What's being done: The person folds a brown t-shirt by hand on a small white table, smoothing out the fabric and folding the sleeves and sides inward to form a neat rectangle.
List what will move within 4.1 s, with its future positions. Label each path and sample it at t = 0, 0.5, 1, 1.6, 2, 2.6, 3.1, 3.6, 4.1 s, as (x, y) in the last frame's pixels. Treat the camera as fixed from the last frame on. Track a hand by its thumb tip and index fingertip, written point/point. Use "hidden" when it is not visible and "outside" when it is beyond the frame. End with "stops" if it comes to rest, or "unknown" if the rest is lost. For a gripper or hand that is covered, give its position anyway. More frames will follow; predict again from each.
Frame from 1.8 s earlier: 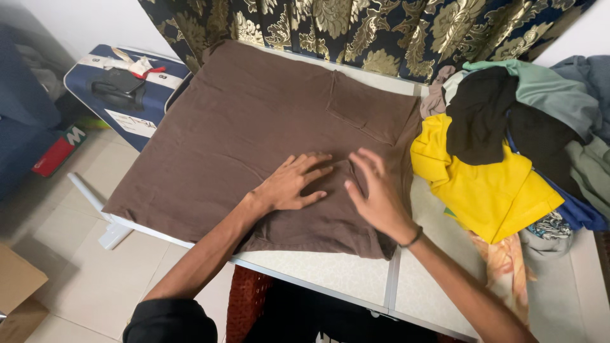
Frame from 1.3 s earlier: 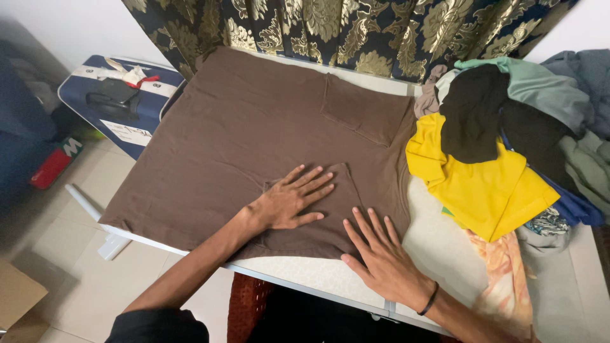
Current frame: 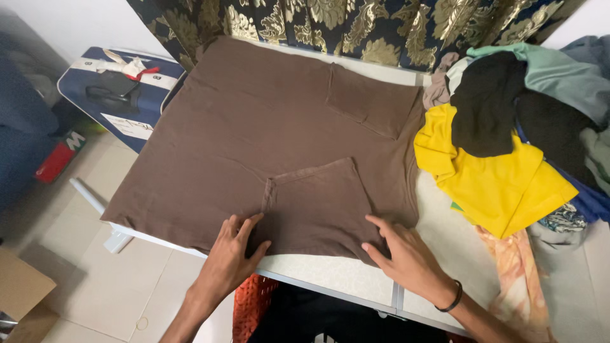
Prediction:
brown t-shirt: (272, 146) (275, 153) (270, 158) (274, 152) (276, 151) (276, 155) (279, 157) (277, 167) (278, 161)
left hand: (269, 245)/(261, 211) (254, 264)/(269, 244) (315, 241)/(318, 207) (329, 241)/(324, 195) (331, 224)/(326, 183) (356, 151)/(358, 125) (278, 97)/(269, 76) (258, 73)/(246, 57) (225, 45)/(211, 49)
right hand: (364, 247)/(368, 214) (368, 272)/(365, 240) (319, 246)/(330, 203) (328, 205)/(340, 170) (354, 207)/(363, 172) (369, 159)/(384, 132) (368, 138)/(385, 128) (339, 110)/(349, 88) (335, 103)/(344, 79)

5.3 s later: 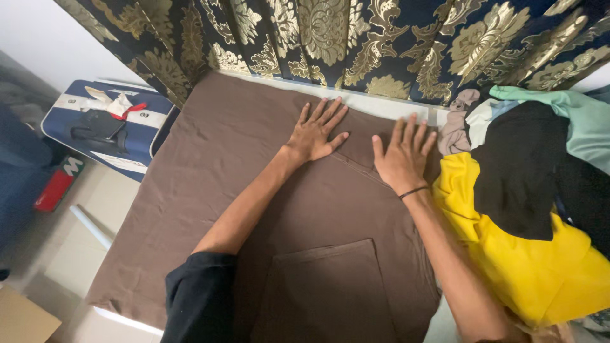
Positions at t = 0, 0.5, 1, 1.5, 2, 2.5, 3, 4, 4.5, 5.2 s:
brown t-shirt: (276, 210) (271, 213) (271, 216) (268, 217) (279, 224) (270, 221) (271, 228) (273, 230) (275, 227) (276, 223)
left hand: (347, 136)/(345, 105) (232, 145)/(223, 118) (281, 240)/(281, 202) (179, 229)/(165, 199) (277, 282)/(276, 239) (161, 281)/(143, 247) (222, 290)/(213, 250) (278, 303)/(270, 258) (177, 269)/(138, 247) (275, 317)/(268, 277)
right hand: (376, 137)/(404, 117) (358, 150)/(373, 124) (324, 235)/(323, 203) (366, 239)/(374, 205) (329, 291)/(331, 249) (337, 291)/(342, 247) (291, 308)/(292, 263) (302, 320)/(301, 272) (335, 315)/(343, 268) (362, 330)/(372, 283)

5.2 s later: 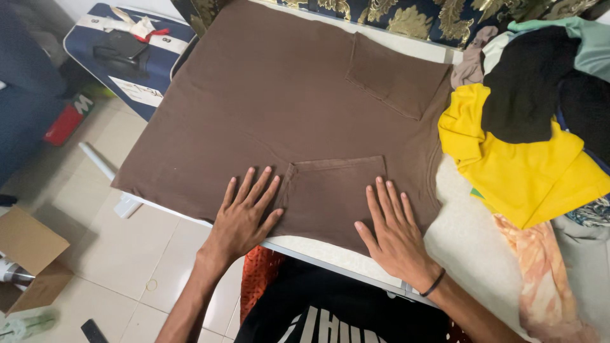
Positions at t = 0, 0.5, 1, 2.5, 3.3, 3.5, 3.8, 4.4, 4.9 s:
brown t-shirt: (288, 124) (297, 116) (289, 121) (284, 135) (290, 134) (293, 127) (292, 118) (307, 124) (306, 112)
left hand: (279, 212)/(275, 177) (352, 225)/(353, 188) (334, 228)/(332, 188) (115, 192)/(125, 184) (87, 141)/(85, 129) (89, 121)/(91, 110) (120, 95)/(121, 88) (146, 107)/(143, 115) (141, 113)/(145, 112)
right hand: (359, 227)/(372, 187) (374, 199)/(384, 163) (396, 219)/(415, 184) (359, 265)/(359, 251) (373, 250)/(376, 241) (381, 234)/(384, 226) (395, 187)/(394, 179) (395, 202)/(404, 185) (363, 231)/(370, 195)

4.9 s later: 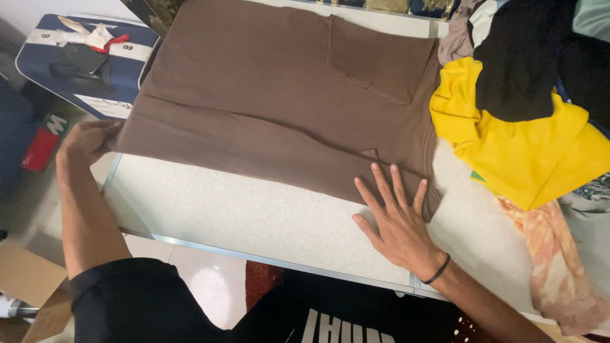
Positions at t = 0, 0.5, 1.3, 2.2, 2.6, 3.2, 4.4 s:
left hand: (115, 126)/(120, 125) (173, 97)/(148, 71) (193, 105)/(159, 72) (295, 167)/(304, 132) (298, 168)/(308, 135) (286, 163)/(286, 125) (279, 120)/(281, 88)
right hand: (355, 220)/(358, 181) (336, 198)/(338, 159) (259, 166)/(263, 129) (348, 195)/(350, 159) (368, 197)/(384, 160) (300, 177)/(312, 137) (290, 151)/(306, 115)

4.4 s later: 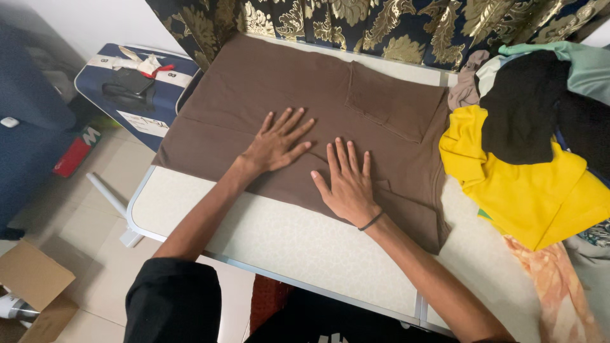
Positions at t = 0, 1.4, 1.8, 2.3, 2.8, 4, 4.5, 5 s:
brown t-shirt: (305, 138) (312, 132) (307, 138) (302, 141) (303, 138) (309, 146) (316, 142) (310, 152)
left hand: (308, 147)/(312, 119) (353, 88)/(353, 64) (334, 74)/(329, 51) (276, 46)/(270, 29) (273, 44)/(270, 33) (247, 53)/(253, 37) (212, 41)/(215, 36) (183, 70)/(178, 63)
right hand: (315, 175)/(332, 145) (399, 130)/(418, 107) (396, 103)/(414, 81) (389, 98)/(403, 76) (390, 96)/(403, 75) (435, 95)/(435, 86) (441, 94)/(438, 85) (439, 121)/(434, 110)

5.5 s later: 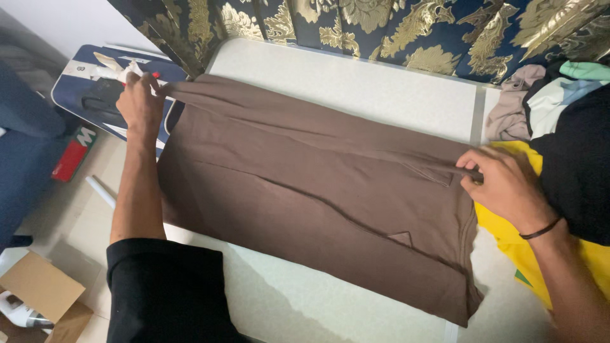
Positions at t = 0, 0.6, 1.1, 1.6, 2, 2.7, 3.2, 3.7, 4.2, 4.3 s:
brown t-shirt: (315, 192) (313, 188) (317, 187) (314, 189) (314, 184) (313, 186) (311, 185) (313, 183) (302, 185) (311, 184)
left hand: (162, 87)/(152, 86) (189, 89)/(185, 82) (207, 112)/(210, 109) (193, 115)/(196, 108) (175, 83)/(181, 96) (154, 83)/(144, 75) (237, 107)/(223, 80) (232, 157)/(231, 123) (248, 195)/(229, 167) (256, 204)/(235, 175)
right hand: (465, 176)/(463, 161) (401, 168)/(402, 149) (347, 151)/(346, 145) (332, 159)/(332, 145) (332, 156)/(332, 149) (354, 155)/(361, 137) (400, 160)/(421, 124) (357, 188)/(381, 147) (374, 144)/(373, 106) (380, 142)/(376, 103)

